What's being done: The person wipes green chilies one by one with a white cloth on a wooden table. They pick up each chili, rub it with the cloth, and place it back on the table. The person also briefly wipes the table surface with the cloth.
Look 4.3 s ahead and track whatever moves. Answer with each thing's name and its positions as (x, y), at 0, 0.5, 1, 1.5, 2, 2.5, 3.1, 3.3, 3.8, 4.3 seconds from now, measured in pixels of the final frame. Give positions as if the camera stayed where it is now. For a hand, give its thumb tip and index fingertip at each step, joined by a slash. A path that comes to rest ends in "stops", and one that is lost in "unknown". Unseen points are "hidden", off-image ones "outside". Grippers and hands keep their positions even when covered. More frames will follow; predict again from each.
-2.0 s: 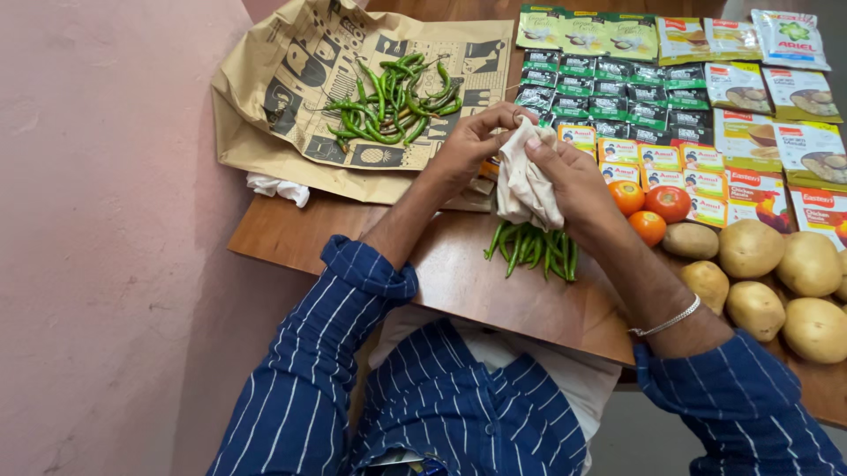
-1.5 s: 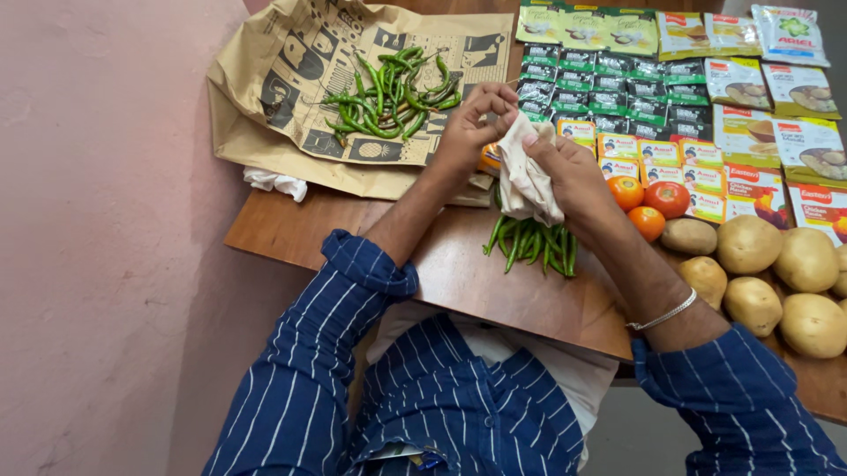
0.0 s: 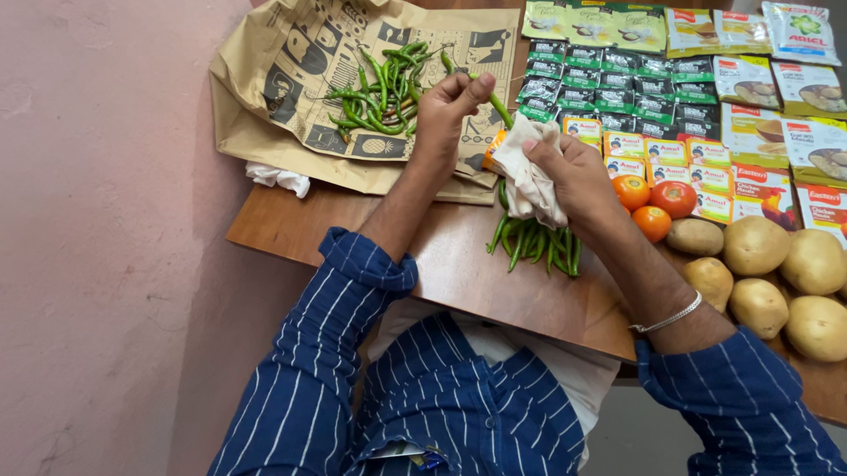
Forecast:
white cloth: (529, 172) (553, 148) (537, 153) (526, 174) stops
green chili: (498, 104) (495, 100) hidden hidden hidden (521, 114) (513, 117) (518, 116) (512, 109) (510, 105)
left hand: (486, 80)/(480, 99) (475, 80)/(480, 83) (516, 127)/(524, 118) (516, 127)/(517, 132) (522, 133)/(517, 139) (517, 121)/(509, 135) (497, 94)/(498, 103) (501, 106)/(516, 106) (502, 98)/(510, 102) (484, 85)/(492, 99)
right hand: (531, 145)/(521, 157) (584, 115)/(564, 113) (568, 125)/(541, 121) (536, 139)/(521, 143) (538, 136)/(523, 141) (534, 138)/(521, 150) (535, 136)/(521, 154) (539, 134)/(526, 146) (536, 140)/(525, 149) (538, 142)/(527, 146)

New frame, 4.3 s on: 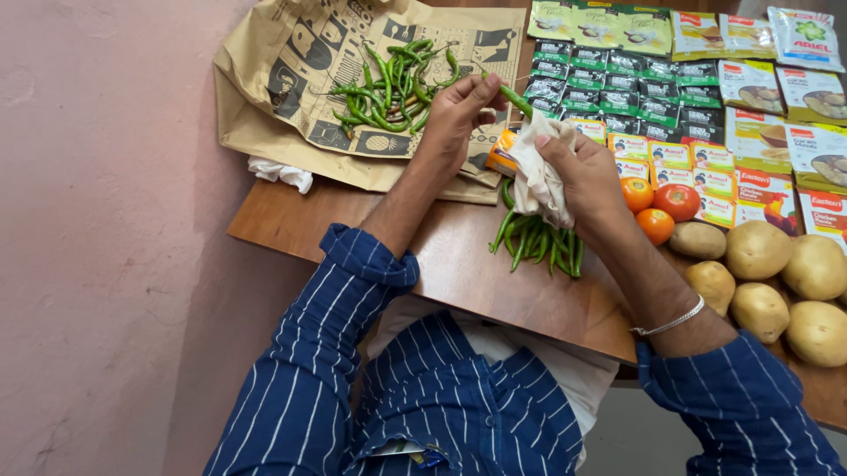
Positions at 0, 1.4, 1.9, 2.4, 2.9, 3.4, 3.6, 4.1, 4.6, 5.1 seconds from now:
green chili: (517, 102) (552, 199) (551, 207) (551, 203) (553, 204) (518, 122) (517, 118) (524, 120) stops
left hand: (492, 81)/(499, 95) (526, 131)/(531, 126) (527, 130)/(533, 133) (527, 127)/(530, 131) (527, 123)/(523, 131) (515, 104)/(510, 114) (504, 96)/(505, 105) (520, 106)/(524, 111) (509, 95)/(506, 111) (518, 101)/(517, 118)

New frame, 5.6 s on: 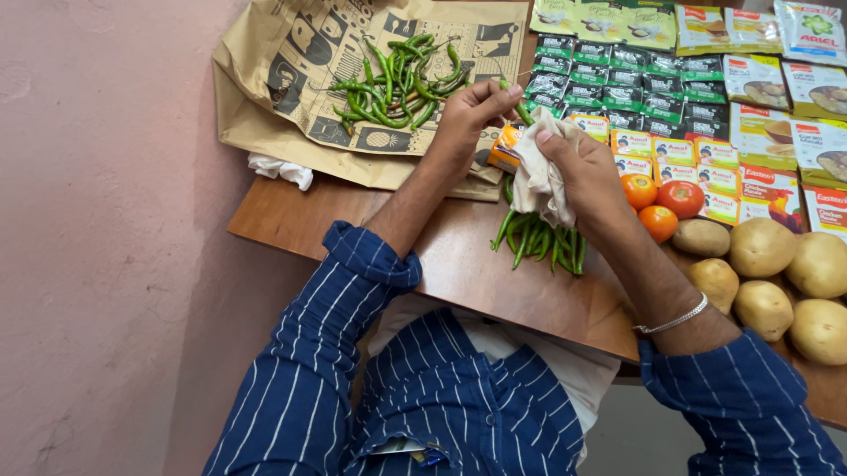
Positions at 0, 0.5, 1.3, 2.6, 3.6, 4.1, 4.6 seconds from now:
green chili: (523, 112) (519, 110) (507, 102) (507, 247) stops
green chili: hidden hidden hidden (545, 208) (529, 118) (535, 113) (529, 122)
left hand: (514, 92)/(506, 113) (505, 86)/(493, 109) (487, 77)/(484, 94) (527, 124)/(532, 124) (519, 110)/(512, 118) (531, 118)/(528, 129) (524, 109)/(516, 127)

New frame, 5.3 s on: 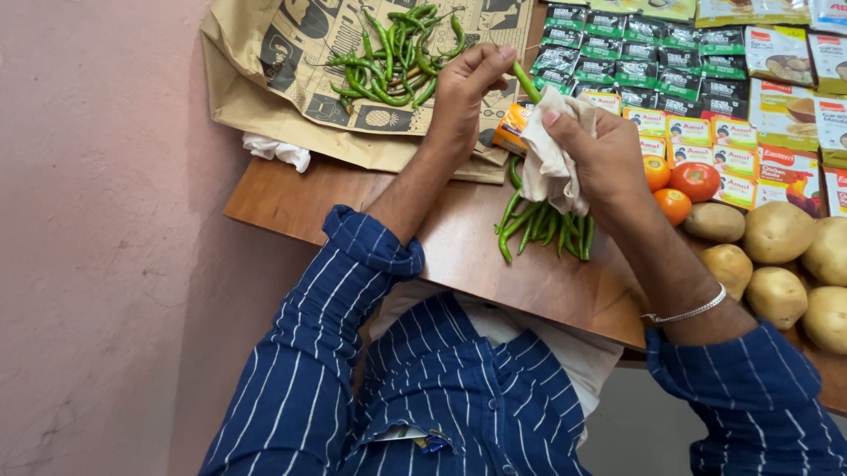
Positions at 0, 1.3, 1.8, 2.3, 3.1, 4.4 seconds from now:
white cloth: (553, 155) (831, 134) (820, 125) (570, 229) (445, 210) (449, 212)
green chili: (527, 83) (675, 295) (638, 268) stops
green chili: hidden hidden hidden hidden (538, 206) (636, 254)
left hand: (507, 53)/(508, 71) (692, 266)/(674, 248) (704, 262)/(683, 230) (552, 254)/(556, 228) (447, 228)/(445, 209) (448, 234)/(444, 214)
right hand: (554, 113)/(544, 129) outside outside (640, 240)/(644, 193) (542, 251)/(544, 231) (562, 257)/(576, 246)

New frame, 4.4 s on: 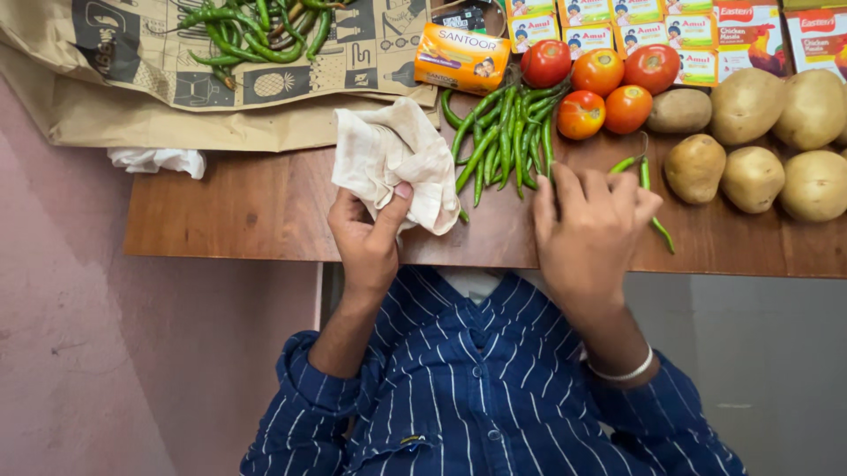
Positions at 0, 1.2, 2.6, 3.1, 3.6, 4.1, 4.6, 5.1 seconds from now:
green chili: (623, 167) (580, 166) stops
green chili: hidden (542, 172) (598, 177) stops
green chili: hidden hidden (511, 154) (519, 159) (523, 130) (612, 118) (569, 197) (569, 182)
right hand: (539, 184)/(553, 167) (570, 207)/(580, 196) (511, 188)/(523, 160) (518, 185)/(537, 181) (546, 173)/(557, 167) (619, 179)/(618, 174) (580, 238)/(606, 220) (581, 216)/(590, 207)

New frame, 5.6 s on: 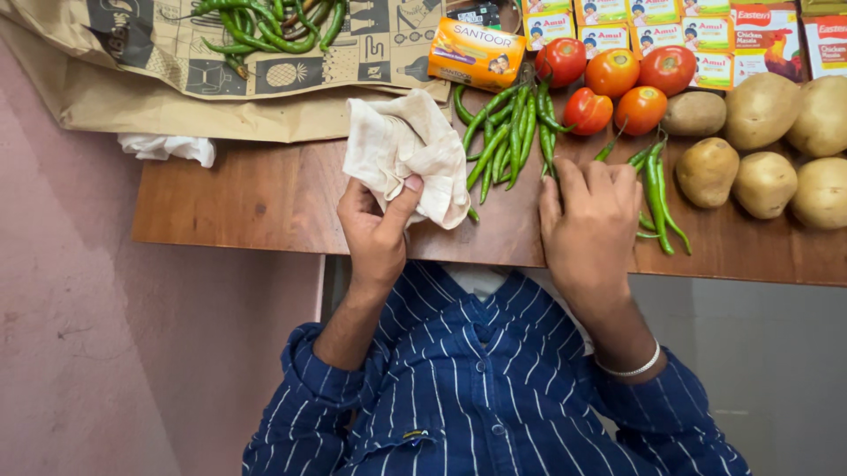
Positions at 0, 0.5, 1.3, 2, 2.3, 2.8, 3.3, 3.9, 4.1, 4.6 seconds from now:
white cloth: (408, 155) (407, 154) (404, 153) (406, 153) (408, 153) (424, 139) (413, 139) stops
green chili: (547, 147) (566, 162) (613, 168) stops
green chili: (547, 118) (547, 118) (547, 118) (547, 138) (545, 150) (562, 135) (618, 115) (653, 184) (697, 193) (709, 180)
left hand: (415, 182)/(407, 159) (415, 183)/(405, 159) (413, 181)/(403, 157) (415, 182)/(405, 158) (418, 180)/(408, 158) (439, 173)/(420, 148) (511, 208)/(502, 152) (626, 244)/(635, 196) (632, 247)/(651, 185) (637, 262)/(640, 207)
right hand: (544, 183)/(556, 160) (588, 211)/(595, 197) (608, 230)/(616, 215) (545, 165)/(564, 150) (536, 170)/(555, 139) (563, 161)/(573, 135) (652, 170)/(667, 133) (653, 232)/(670, 205) (678, 224)/(701, 203) (678, 198)/(701, 191)

